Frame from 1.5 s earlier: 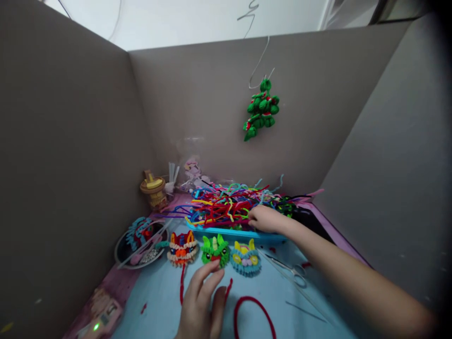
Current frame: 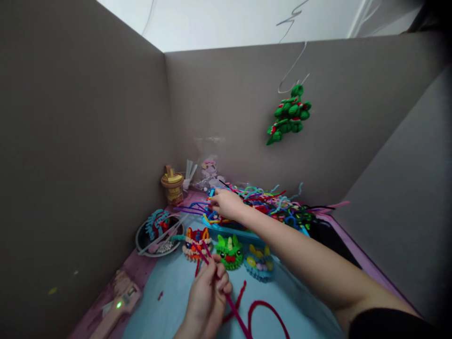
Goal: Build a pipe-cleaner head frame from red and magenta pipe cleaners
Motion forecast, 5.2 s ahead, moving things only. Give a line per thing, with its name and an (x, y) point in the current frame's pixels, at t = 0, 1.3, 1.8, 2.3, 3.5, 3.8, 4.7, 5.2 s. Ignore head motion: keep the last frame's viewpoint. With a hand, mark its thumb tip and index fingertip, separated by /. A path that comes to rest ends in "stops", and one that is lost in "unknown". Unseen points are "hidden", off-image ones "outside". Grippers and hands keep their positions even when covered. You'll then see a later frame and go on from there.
red pipe-cleaner ring: (268, 321) (268, 321) (268, 321) (268, 321) (268, 321) (268, 321) outside outside
bunch of magenta pipe cleaners: (222, 290) (238, 315) (238, 319) (243, 322) (246, 302) (242, 298) (222, 277) outside
left hand: (213, 258)/(218, 259) (241, 269)/(248, 282) (242, 267)/(248, 281) (246, 273)/(256, 287) (258, 283)/(257, 286) (251, 279)/(250, 288) (227, 265)/(225, 264) outside
right hand: (213, 206)/(213, 208) (235, 259)/(235, 252) (236, 259)/(232, 257) (237, 252)/(239, 257) (264, 224)/(259, 224) (266, 223)/(262, 220) (276, 312)/(277, 315) outside/(289, 332)

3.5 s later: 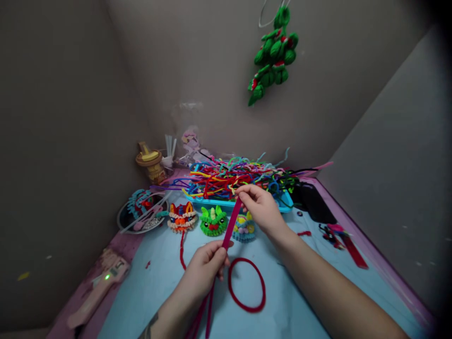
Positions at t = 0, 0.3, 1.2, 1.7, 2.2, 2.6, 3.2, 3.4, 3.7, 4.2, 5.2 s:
red pipe-cleaner ring: (246, 284) (246, 284) (247, 300) (251, 314) outside outside (240, 309) (259, 299) (266, 317) outside outside
bunch of magenta pipe cleaners: (219, 264) (215, 261) (195, 247) outside (226, 338) outside (229, 336) outside outside (246, 301) (264, 322)
left hand: (231, 247)/(233, 248) (226, 244)/(225, 252) (199, 235)/(198, 235) outside/(223, 320) (229, 335)/(222, 325) outside/(222, 332) (229, 334)/(224, 316) outside/(212, 333) outside/(247, 337) (258, 302)/(247, 297) (269, 321)/(255, 332)
right hand: (239, 193)/(235, 193) (240, 191)/(237, 189) (252, 266)/(252, 269) (262, 294)/(258, 282) (241, 333)/(240, 322) (244, 335)/(244, 317) (252, 306)/(256, 309) (267, 286)/(266, 275) outside (251, 303)/(253, 301) (271, 338)/(274, 335)

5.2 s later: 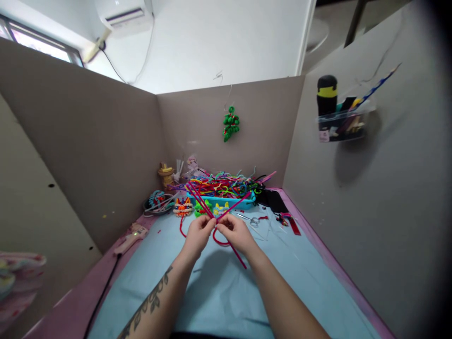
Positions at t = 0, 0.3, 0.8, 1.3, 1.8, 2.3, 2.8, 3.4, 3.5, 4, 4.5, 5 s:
bunch of magenta pipe cleaners: (215, 221) (217, 216) (218, 217) (216, 218) (197, 207) (209, 216) (215, 221) (219, 227) (219, 227) (221, 229) (220, 223) (221, 221)
left hand: (217, 219)/(212, 228) (214, 216)/(211, 226) (218, 217)/(217, 222) (218, 219)/(217, 224) (198, 206)/(196, 212) (210, 214)/(208, 220) (217, 219)/(211, 226) (222, 224)/(219, 233) (222, 224)/(219, 232) (225, 231)/(219, 235) (221, 224)/(221, 226) (222, 225)/(223, 224)
right hand: (217, 225)/(220, 228) (226, 218)/(227, 221) (219, 221)/(220, 224) (220, 224)/(218, 230) (248, 211)/(252, 208) (213, 229)/(208, 226) (220, 227)/(220, 226) (226, 223)/(223, 226) (226, 222)/(223, 225) (231, 222)/(224, 224) (234, 218)/(234, 211) (224, 219)/(225, 221)

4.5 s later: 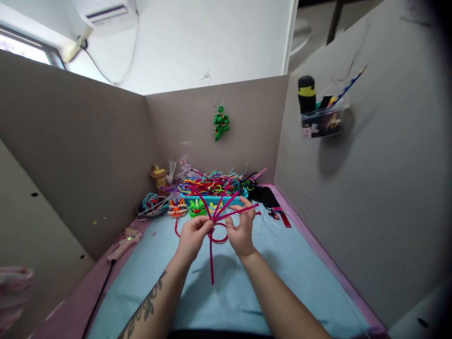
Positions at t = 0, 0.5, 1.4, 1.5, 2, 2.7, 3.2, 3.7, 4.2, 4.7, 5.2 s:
left hand: (214, 222)/(214, 224) (215, 223)/(216, 223) (216, 222)/(216, 228) (217, 222)/(215, 231) (216, 222)/(214, 230) (216, 224)/(217, 219) (214, 219)/(213, 226) (216, 219)/(217, 222) (216, 219)/(215, 218) (215, 220)/(215, 220) (214, 217)/(210, 216)
right hand: (227, 215)/(226, 209) (217, 217)/(218, 219) (217, 217)/(216, 218) (217, 217)/(216, 219) (216, 217)/(214, 219) (216, 216)/(215, 216) (216, 219)/(216, 218) (218, 218)/(223, 213) (217, 218)/(222, 210) (217, 217)/(221, 214) (214, 218)/(216, 216)

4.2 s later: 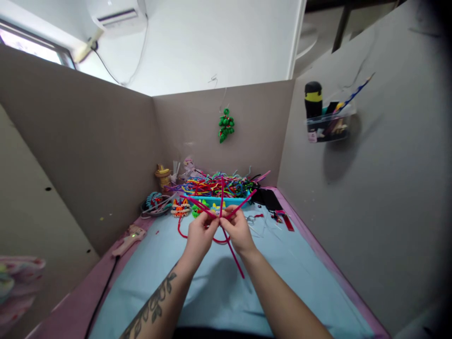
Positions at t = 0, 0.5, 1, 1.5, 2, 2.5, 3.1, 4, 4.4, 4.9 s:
left hand: (220, 219)/(219, 218) (219, 220)/(219, 220) (218, 217)/(214, 216) (218, 218)/(215, 219) (224, 222)/(220, 228) (220, 218)/(219, 229) (218, 222)/(219, 230) (219, 222)/(218, 231) (220, 223)/(218, 232) (222, 223)/(222, 228)
right hand: (221, 218)/(227, 210) (221, 217)/(225, 214) (218, 217)/(220, 216) (218, 219)/(218, 221) (220, 219)/(221, 219) (221, 217)/(221, 217) (219, 216)/(220, 219) (221, 219)/(223, 218) (220, 222)/(225, 218) (222, 218)/(230, 218)

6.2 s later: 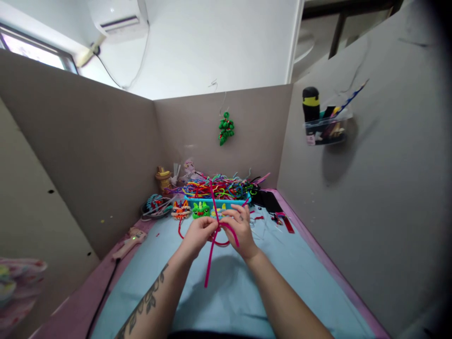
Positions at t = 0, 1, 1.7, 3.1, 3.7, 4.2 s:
bunch of magenta pipe cleaners: (218, 223) (221, 218) (219, 203) (218, 213) (209, 209) (208, 211)
left hand: (219, 222)/(219, 227) (217, 218)/(217, 228) (217, 207)/(216, 215) (220, 214)/(215, 222) (211, 207)/(206, 214) (211, 209)/(205, 216)
right hand: (224, 222)/(219, 224) (223, 219)/(221, 224) (219, 202)/(222, 207) (227, 215)/(225, 215) (219, 220)/(218, 224) (217, 227)/(218, 235)

